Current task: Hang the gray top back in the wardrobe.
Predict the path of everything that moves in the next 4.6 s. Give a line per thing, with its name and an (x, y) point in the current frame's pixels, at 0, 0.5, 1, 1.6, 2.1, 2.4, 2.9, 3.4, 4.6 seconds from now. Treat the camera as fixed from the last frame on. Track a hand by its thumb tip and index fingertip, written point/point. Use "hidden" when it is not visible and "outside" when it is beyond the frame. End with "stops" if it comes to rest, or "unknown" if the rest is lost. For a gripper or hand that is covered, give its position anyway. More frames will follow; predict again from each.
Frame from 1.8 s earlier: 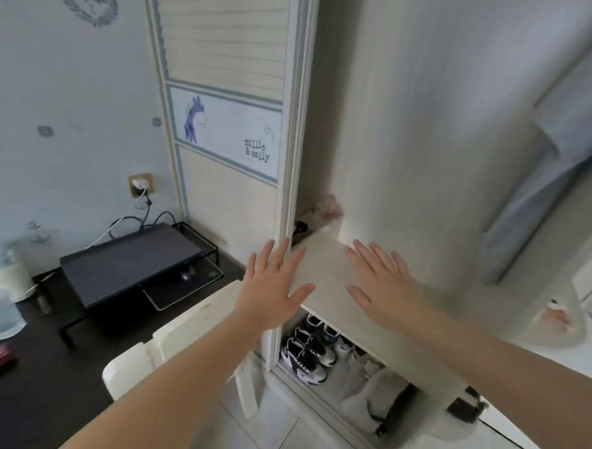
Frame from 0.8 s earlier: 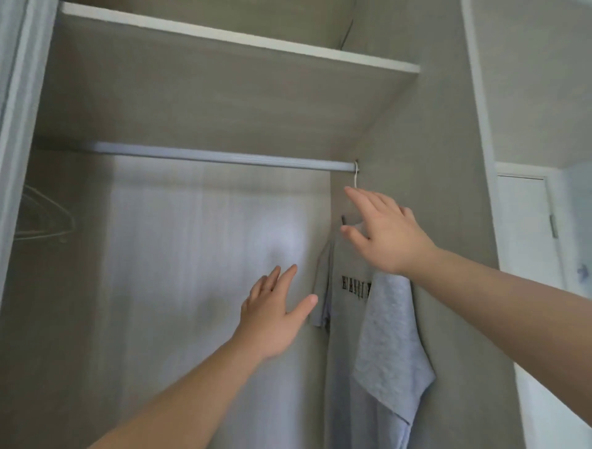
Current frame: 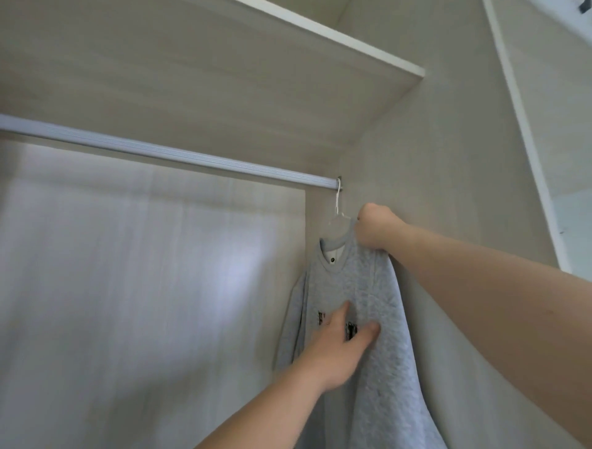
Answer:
gray lettered sweatshirt on hanger: (361, 352) (352, 339) (369, 393) outside hidden hidden hidden hidden hidden
left hand: (378, 320)/(348, 295) (380, 314)/(361, 290) (334, 290)/(311, 260) (546, 336)/(516, 291) unknown
right hand: (364, 228)/(367, 231) (358, 219)/(359, 223) (409, 239)/(417, 254) unknown

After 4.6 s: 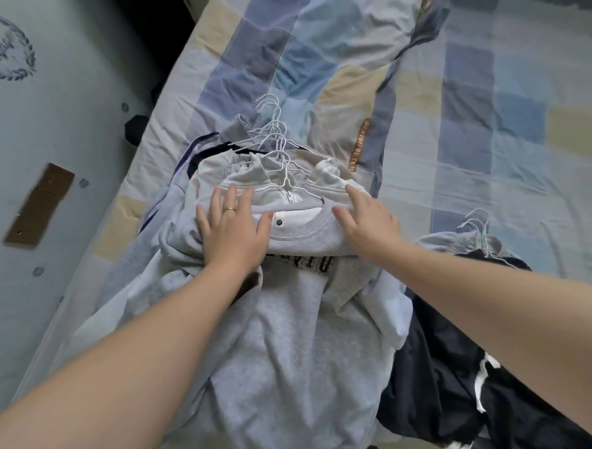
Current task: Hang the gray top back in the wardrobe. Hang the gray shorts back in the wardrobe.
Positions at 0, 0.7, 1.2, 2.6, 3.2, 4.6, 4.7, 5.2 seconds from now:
gray lettered sweatshirt on hanger: (291, 315) (261, 327) (261, 327) hidden hidden hidden hidden hidden
left hand: (266, 210)/(248, 186) (374, 387)/(346, 304) outside outside outside unknown
right hand: (336, 205)/(346, 185) (398, 390)/(414, 316) outside outside outside unknown

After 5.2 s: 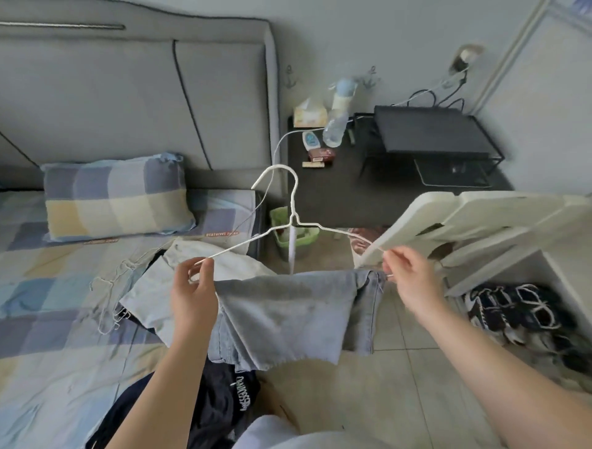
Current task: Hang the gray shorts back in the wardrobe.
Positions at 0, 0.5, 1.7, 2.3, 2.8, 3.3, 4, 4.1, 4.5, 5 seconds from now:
gray denim pants on hanger: (291, 315) (467, 377) outside outside hidden hidden outside outside outside hidden
left hand: (207, 260)/(207, 260) (381, 257)/(378, 263) outside unknown
right hand: (386, 253)/(381, 259) outside unknown

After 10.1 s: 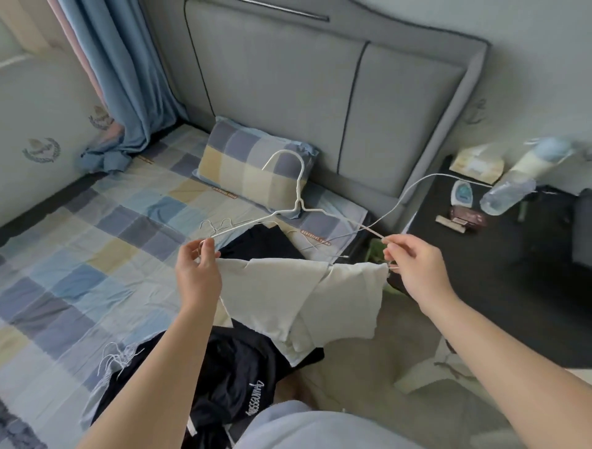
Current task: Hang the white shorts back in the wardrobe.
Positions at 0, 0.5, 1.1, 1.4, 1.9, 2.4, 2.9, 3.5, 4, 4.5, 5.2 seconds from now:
white pants on hanger: (301, 301) (441, 420) outside outside hidden hidden hidden hidden hidden hidden hidden
left hand: (208, 238)/(210, 240) (344, 301)/(345, 307) outside outside unknown
right hand: (393, 245)/(382, 241) outside unknown

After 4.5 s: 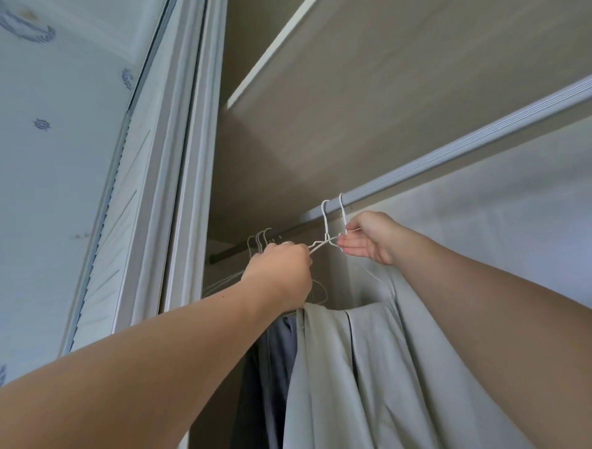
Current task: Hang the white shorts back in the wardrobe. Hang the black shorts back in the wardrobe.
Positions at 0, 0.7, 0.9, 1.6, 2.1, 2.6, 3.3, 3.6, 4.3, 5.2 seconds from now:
white pants on hanger: (352, 380) (346, 407) (345, 429) hidden hidden hidden hidden hidden hidden hidden
left hand: (297, 262)/(300, 263) (281, 278)/(297, 262) (288, 269)/(291, 241) unknown
right hand: (347, 230)/(344, 231) (331, 232)/(328, 236) (332, 228)/(332, 216) unknown

